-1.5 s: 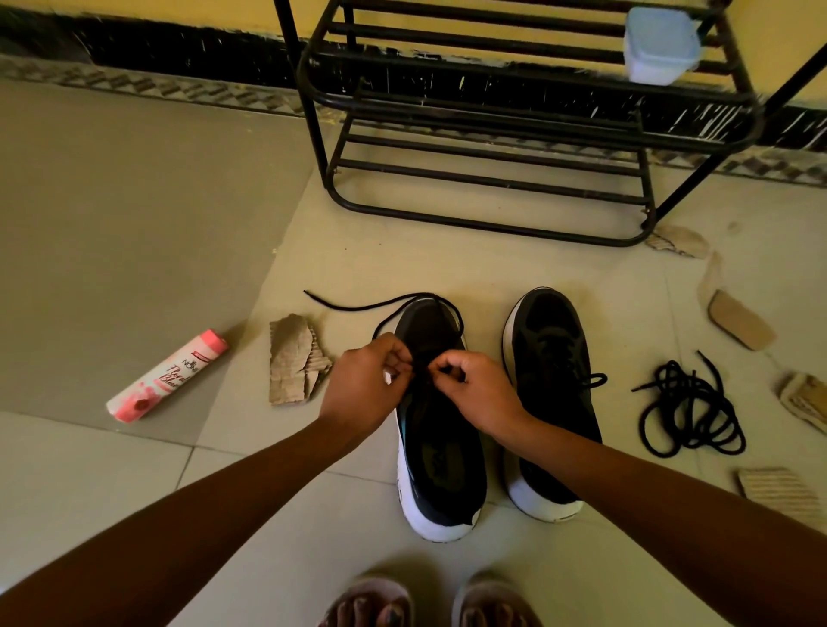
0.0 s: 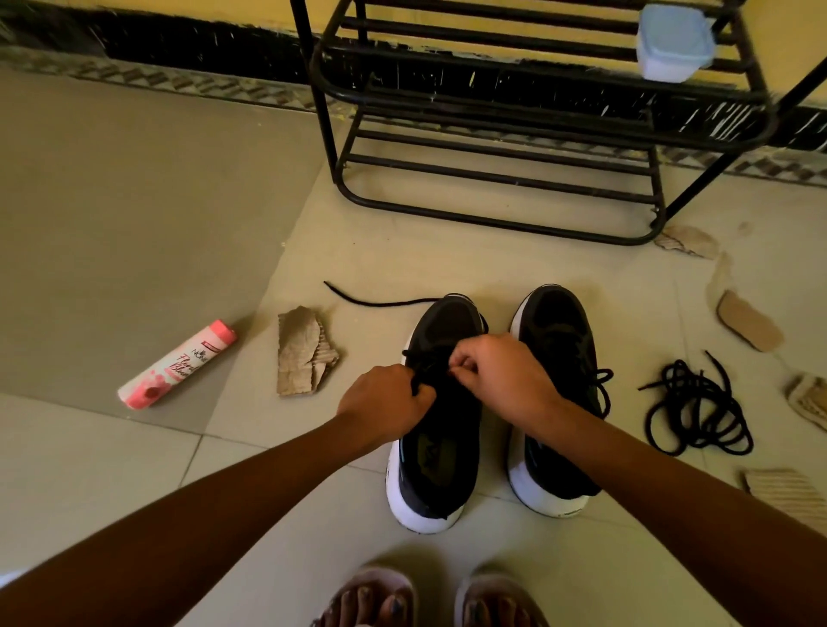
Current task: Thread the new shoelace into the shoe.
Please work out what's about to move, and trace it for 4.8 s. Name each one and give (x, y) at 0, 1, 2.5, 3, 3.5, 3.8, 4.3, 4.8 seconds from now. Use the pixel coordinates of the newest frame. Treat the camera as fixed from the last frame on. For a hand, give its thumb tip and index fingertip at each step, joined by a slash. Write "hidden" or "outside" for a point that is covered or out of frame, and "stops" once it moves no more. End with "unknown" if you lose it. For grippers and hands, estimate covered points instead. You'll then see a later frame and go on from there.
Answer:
black shoelace: (447, 346) (478, 400) (436, 243) (406, 267) (465, 300) (468, 300) (475, 303) (477, 308)
left hand: (426, 380)/(407, 403) (422, 379)/(408, 407) (418, 255)/(429, 261) (365, 268)/(375, 267) (440, 358)/(443, 352) (447, 358)/(454, 353) stops
right hand: (448, 363)/(443, 360) (522, 435)/(531, 427) (545, 261)/(537, 273) (579, 299)/(586, 332) (475, 350)/(473, 343) (471, 354)/(470, 342) (469, 359)/(467, 352) (471, 357)/(485, 343)

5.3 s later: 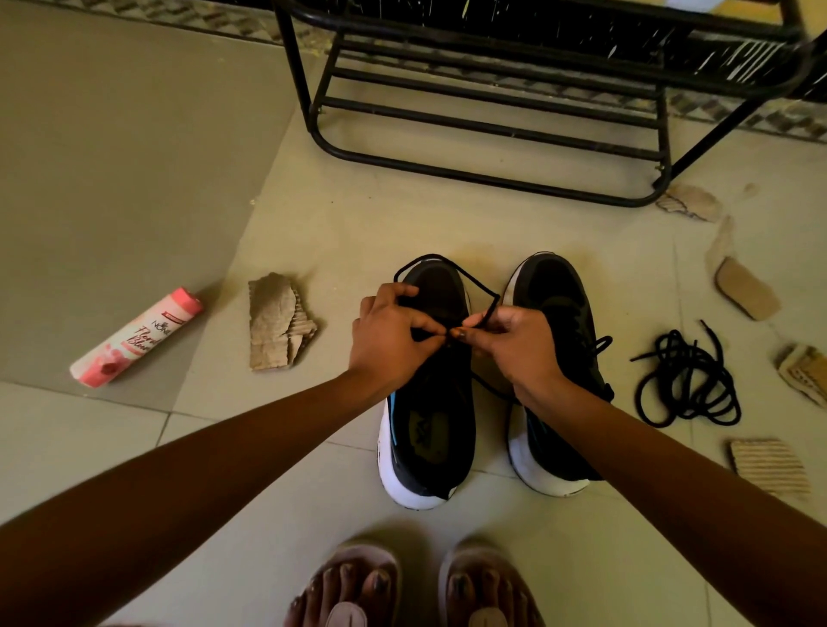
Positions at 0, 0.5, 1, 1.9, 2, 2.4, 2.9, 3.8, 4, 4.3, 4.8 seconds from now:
black shoelace: (469, 277) (472, 277) (469, 273) (470, 293) (471, 294) (465, 298) (443, 303) (422, 348) (421, 353) (405, 371) (386, 421)
left hand: (441, 334)/(444, 323) (440, 335)/(443, 324) (441, 333)/(444, 323) (441, 335)/(443, 326) (442, 335)/(444, 327) (424, 334)/(430, 326) (411, 304)/(422, 304) (436, 362)/(423, 341) (430, 347)/(427, 337) (405, 386)/(400, 386) (367, 496)/(376, 501)
right hand: (455, 331)/(461, 324) (472, 331)/(464, 316) (461, 323)/(484, 317) (453, 330)/(474, 317) (451, 333)/(471, 322) (431, 353)/(451, 333) (429, 357)/(457, 339) (436, 361)/(458, 343) (440, 361)/(459, 343) (442, 360)/(457, 344) (444, 361)/(459, 350)

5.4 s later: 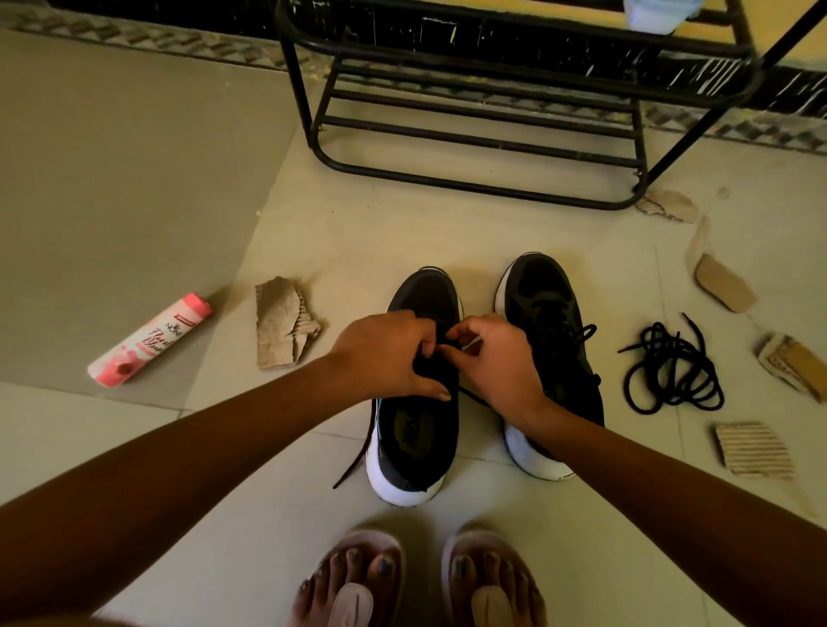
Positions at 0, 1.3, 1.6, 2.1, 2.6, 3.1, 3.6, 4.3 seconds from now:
black shoelace: (429, 352) (393, 373) (393, 424) (425, 337) (431, 338) (414, 318) (400, 267) (363, 271)
left hand: (448, 388)/(428, 352) (429, 352)/(422, 366) (445, 415)/(448, 430) (411, 310)/(417, 308) (419, 337)/(420, 330) (414, 283)/(408, 275) (408, 197)/(417, 201) (286, 59)/(335, 74)
right hand: (437, 344)/(446, 333) (428, 378)/(453, 347) (428, 376)/(453, 349) (440, 344)/(443, 349) (454, 320)/(446, 334) (419, 391)/(441, 335) (410, 310)/(438, 292) (412, 344)/(398, 313)

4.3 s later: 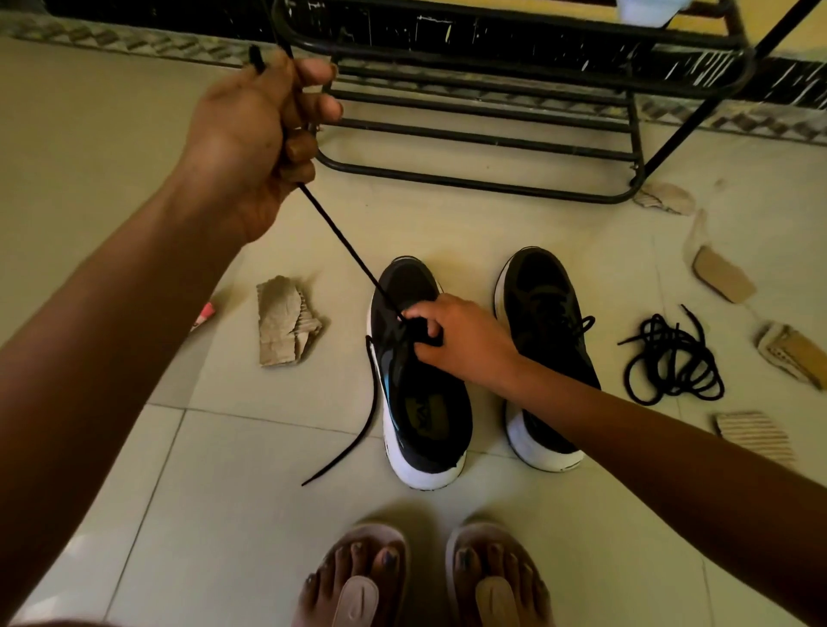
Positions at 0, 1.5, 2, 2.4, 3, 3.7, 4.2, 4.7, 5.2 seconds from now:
black shoelace: (362, 265) (388, 316) (381, 322) (385, 328) (418, 318) (423, 314) (430, 323) (428, 320) (418, 316)
left hand: (281, 57)/(330, 72) (390, 287)/(386, 292) (356, 243)/(361, 247) (366, 291)/(381, 290) (413, 326)/(428, 307) (418, 313)/(427, 308) (427, 329)/(437, 312) (421, 308)/(431, 306) (428, 288)/(427, 291)
right hand: (412, 339)/(398, 308) (447, 293)/(444, 286) (423, 326)/(418, 304) (425, 336)/(419, 327) (451, 295)/(446, 295) (434, 327)/(436, 298) (451, 323)/(448, 300) (447, 328)/(439, 307) (436, 331)/(439, 324)

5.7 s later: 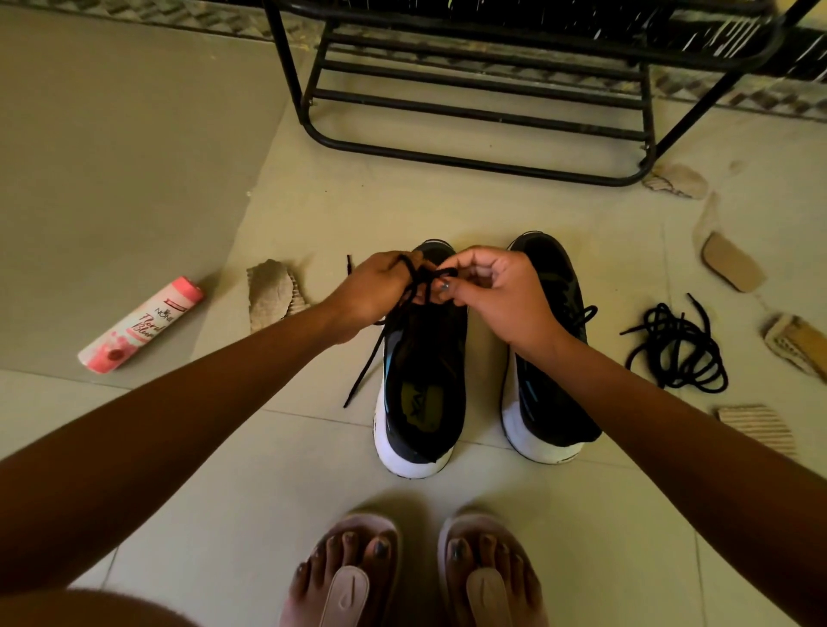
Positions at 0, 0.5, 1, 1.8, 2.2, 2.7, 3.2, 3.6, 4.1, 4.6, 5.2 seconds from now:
black shoelace: (413, 284) (419, 288) (423, 316) (442, 220) (436, 240) (434, 231) (432, 282) (424, 300) (425, 306) (429, 313) (462, 312)
left hand: (418, 250)/(441, 272) (415, 240)/(435, 274) (422, 318)/(414, 314) (476, 448)/(439, 448) (417, 263)/(402, 222) (402, 294)/(409, 280) (407, 289)/(412, 272) (403, 317)/(412, 310) (408, 322)/(418, 316) (425, 328)/(420, 320) (417, 361)/(399, 374)
right hand: (437, 287)/(433, 271) (427, 317)/(437, 289) (467, 252)/(452, 256) (484, 149)/(468, 162) (439, 214)/(433, 194) (475, 185)/(480, 171) (428, 314)/(438, 303) (421, 333)/(436, 306) (424, 333)/(438, 308) (424, 333)/(439, 316) (501, 295)/(521, 276)

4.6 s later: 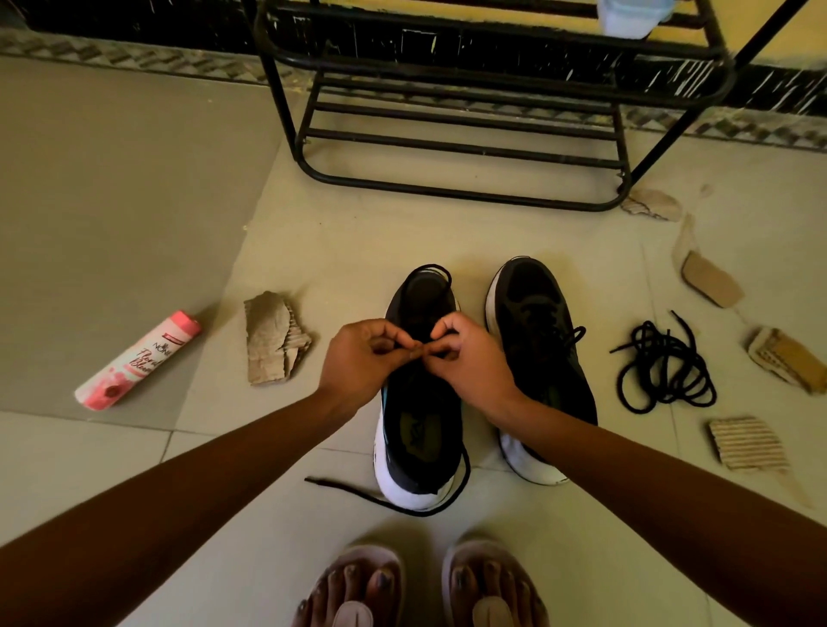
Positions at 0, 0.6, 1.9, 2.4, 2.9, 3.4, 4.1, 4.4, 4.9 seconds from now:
black shoelace: (424, 339) (455, 337) (459, 359) (458, 381) (461, 362) (473, 357) (467, 417) (478, 375) (485, 368)
left hand: (421, 354)/(415, 346) (413, 386)/(396, 400) (414, 385)/(404, 402) (418, 383)/(403, 403) (434, 379)/(400, 382) (432, 365)/(415, 356) (421, 363)/(412, 363) (435, 346)/(437, 331) (440, 347)/(442, 341)
right hand: (419, 358)/(434, 341) (493, 319)/(511, 301) (471, 352)/(478, 342) (453, 377)/(463, 366) (458, 348)/(460, 340) (495, 345)/(489, 337) (462, 422)/(466, 414) (462, 359)/(468, 350) (493, 358)/(497, 353)

